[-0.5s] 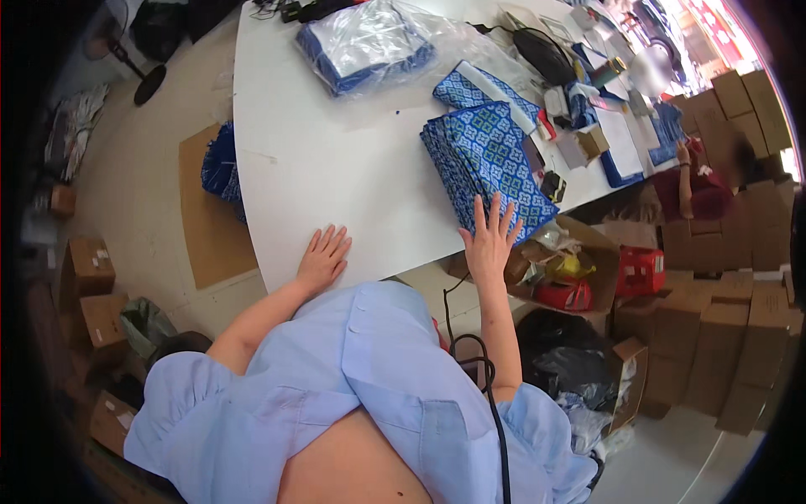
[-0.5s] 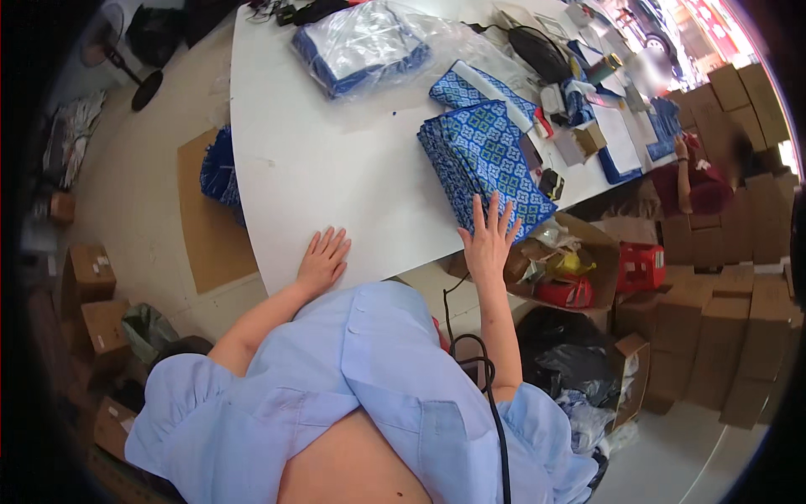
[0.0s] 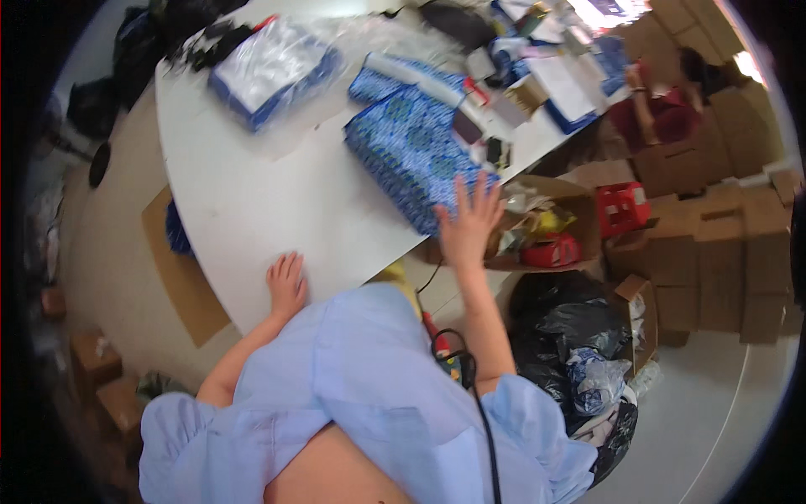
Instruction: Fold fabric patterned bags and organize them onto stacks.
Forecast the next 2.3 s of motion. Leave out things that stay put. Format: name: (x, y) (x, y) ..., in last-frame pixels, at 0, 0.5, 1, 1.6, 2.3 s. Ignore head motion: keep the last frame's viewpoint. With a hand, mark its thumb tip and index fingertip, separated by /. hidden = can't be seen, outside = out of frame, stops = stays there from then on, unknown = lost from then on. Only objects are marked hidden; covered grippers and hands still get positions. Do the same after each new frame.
stack of blue patterned fabric bags: (416, 157) (416, 166) (403, 170) (399, 172) hidden
left hand: (303, 282)/(300, 257) (437, 177)/(435, 143) (450, 182)/(447, 149) (452, 181)/(448, 149) unknown
right hand: (443, 206)/(462, 179) (510, 173)/(507, 168) (458, 166)/(456, 152) (442, 137)/(458, 104) (430, 96)/(429, 81)

